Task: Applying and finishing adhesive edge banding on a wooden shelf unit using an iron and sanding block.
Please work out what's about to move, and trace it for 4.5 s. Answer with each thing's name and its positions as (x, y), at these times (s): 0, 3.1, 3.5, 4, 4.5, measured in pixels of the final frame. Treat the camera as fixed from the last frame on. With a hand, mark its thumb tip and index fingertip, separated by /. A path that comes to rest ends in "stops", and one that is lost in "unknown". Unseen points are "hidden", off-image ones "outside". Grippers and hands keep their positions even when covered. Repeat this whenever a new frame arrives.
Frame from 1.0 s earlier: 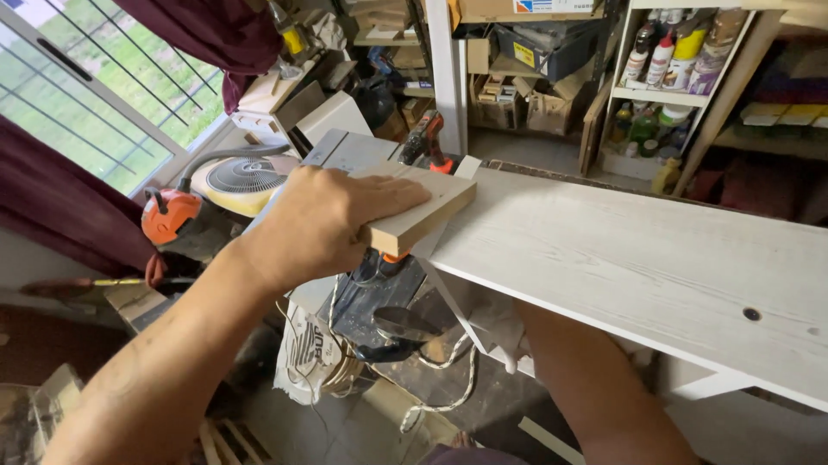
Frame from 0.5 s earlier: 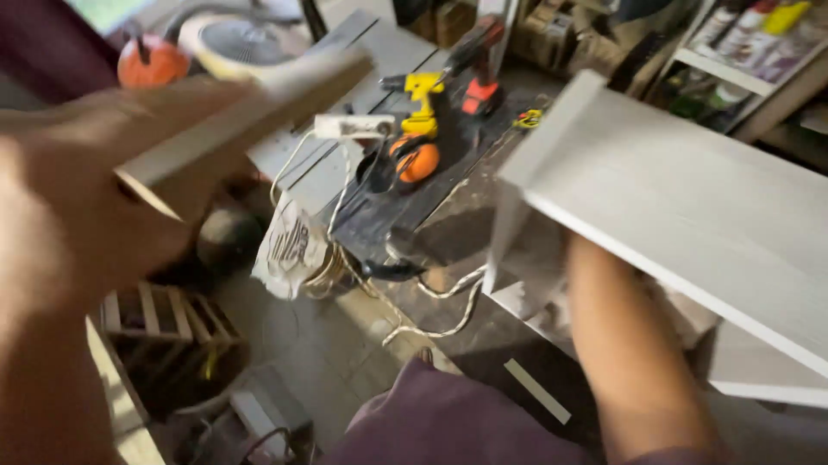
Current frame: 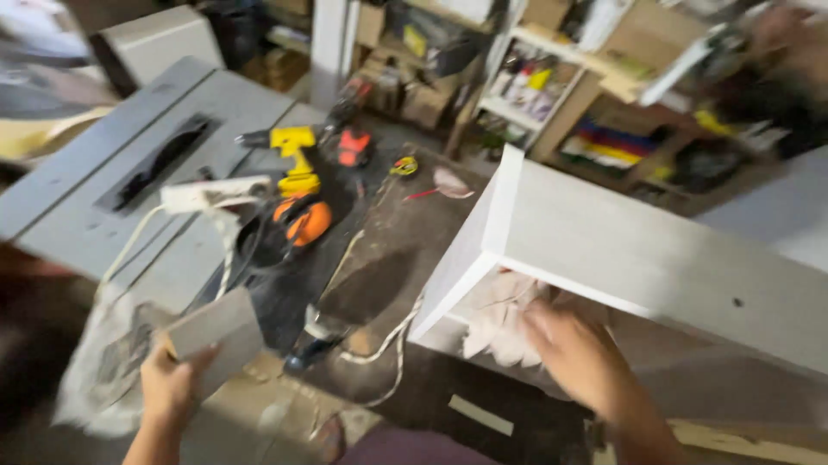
white-faced square wooden block: (217, 336) (274, 292) stops
left hand: (213, 348)/(198, 338) (211, 365)/(205, 365) (212, 367)/(207, 365) (196, 383)/(196, 386) (302, 408)/(305, 407)
right hand: (530, 345)/(556, 379) (476, 263)/(462, 251) (479, 248)/(468, 255) (501, 238)/(494, 252) (685, 443)/(640, 427)

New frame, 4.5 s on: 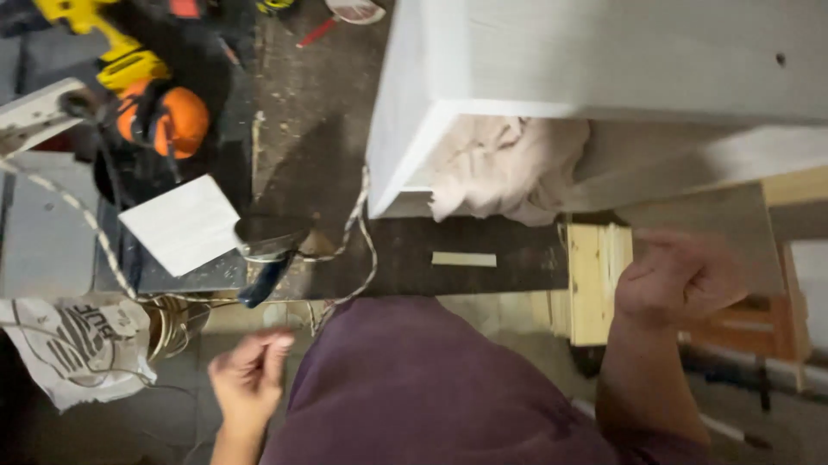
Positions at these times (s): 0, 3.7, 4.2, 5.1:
white wooden shelf unit: (608, 103) (710, 236) (671, 162) (643, 95)
pale pink rag: (505, 168) (437, 358) (432, 324) (402, 286)
left hand: (286, 339)/(288, 336) (541, 344)/(483, 254) (487, 271)/(443, 186) (434, 238)/(406, 162)

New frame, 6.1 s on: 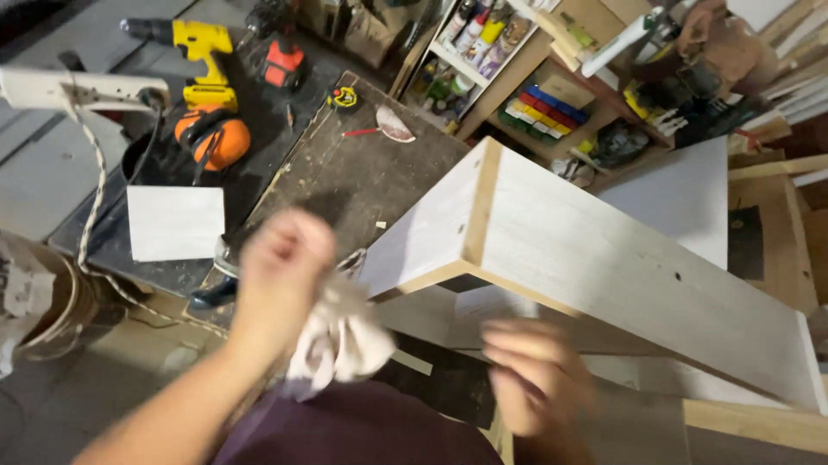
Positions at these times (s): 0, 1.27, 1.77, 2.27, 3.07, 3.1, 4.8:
pale pink rag: (334, 338) (368, 228) (367, 245) stops
edge banding strip: (411, 363) (405, 347) (384, 342) (395, 344) (397, 346) (397, 344) (398, 216)
left hand: (336, 241)/(334, 251) (372, 245)/(374, 218) unknown
right hand: (483, 353)/(487, 344) (422, 339)/(425, 343) (393, 344)/(393, 335) (386, 359)/(392, 332) (405, 352)/(403, 339) (405, 351)/(402, 339) (473, 404)/(483, 402)

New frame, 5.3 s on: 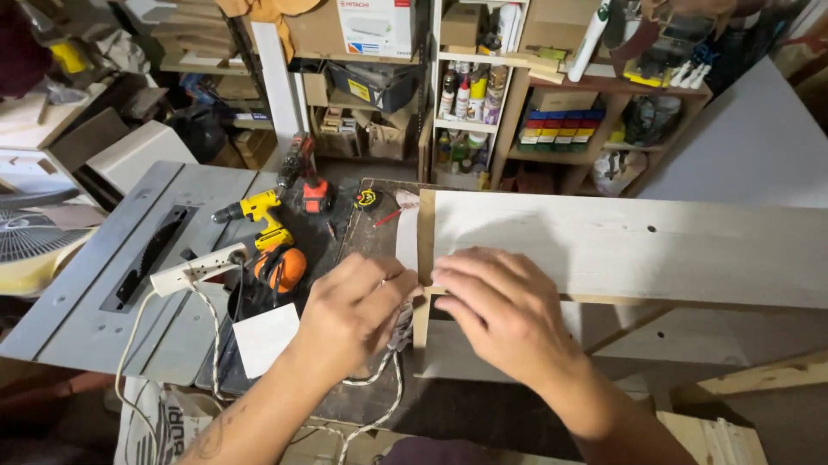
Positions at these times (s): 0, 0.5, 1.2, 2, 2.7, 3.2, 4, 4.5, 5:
left hand: (409, 282)/(413, 285) (419, 315)/(408, 314) (424, 231)/(414, 213) (429, 231)/(427, 226) (431, 220)/(421, 195) (433, 194)/(428, 183) stops
right hand: (437, 296)/(436, 279) (432, 288)/(425, 277) (417, 285)/(424, 284) (421, 274)/(426, 283) (423, 275)/(427, 284) (424, 278)/(428, 285) (426, 278)/(426, 290) (426, 275)/(425, 283) (434, 272)/(426, 285)

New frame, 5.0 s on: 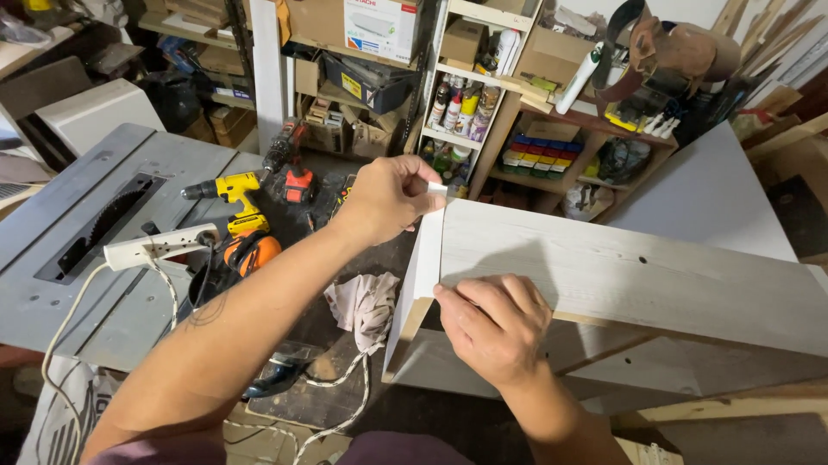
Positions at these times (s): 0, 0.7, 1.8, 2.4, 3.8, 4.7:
left hand: (443, 201)/(436, 187) (443, 201)/(438, 187) (437, 201)/(434, 186) (440, 245)/(444, 232) (424, 268)/(448, 221) (384, 272)/(371, 205)
right hand: (446, 279)/(438, 291) (448, 281)/(437, 290) (442, 290)/(435, 296) (439, 296)/(444, 281) (432, 307)/(443, 282) (466, 273)/(436, 251)

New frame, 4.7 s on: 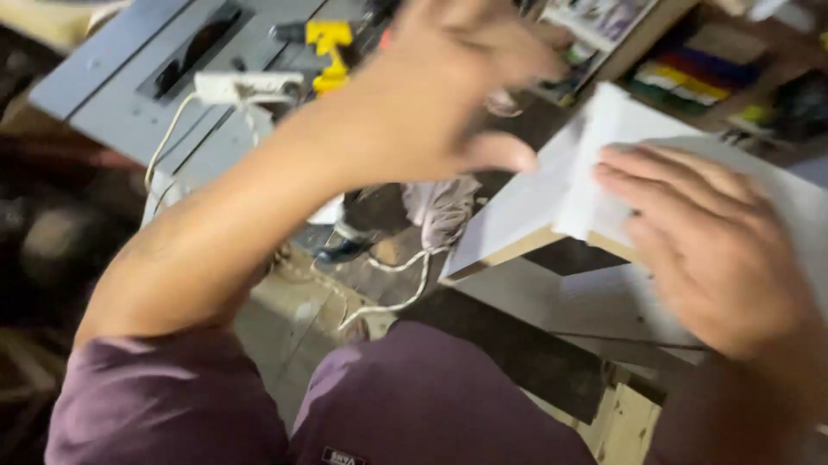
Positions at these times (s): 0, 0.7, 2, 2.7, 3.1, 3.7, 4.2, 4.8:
edge banding strip: (590, 161) (587, 162) (603, 170) (610, 168) (623, 170) (618, 178) stops
blue-handled clothes iron: (347, 239) (350, 238) (518, 156) (523, 162) (507, 169) (535, 111) (544, 65) (527, 62)
left hand: (524, 179)/(532, 80) (359, 256)/(349, 245) (562, 106)/(580, 89) (578, 112)/(579, 108) (558, 128)/(559, 105) (578, 66)/(588, 39) (609, 30)/outside (582, 9)/outside
right hand: (636, 210)/(600, 170) (665, 176)/(594, 172) (660, 141)/(620, 151) (662, 139)/(637, 152) (664, 150)/(643, 132) (724, 85)/(706, 65) (738, 72)/(740, 51) (733, 76)/(719, 76)

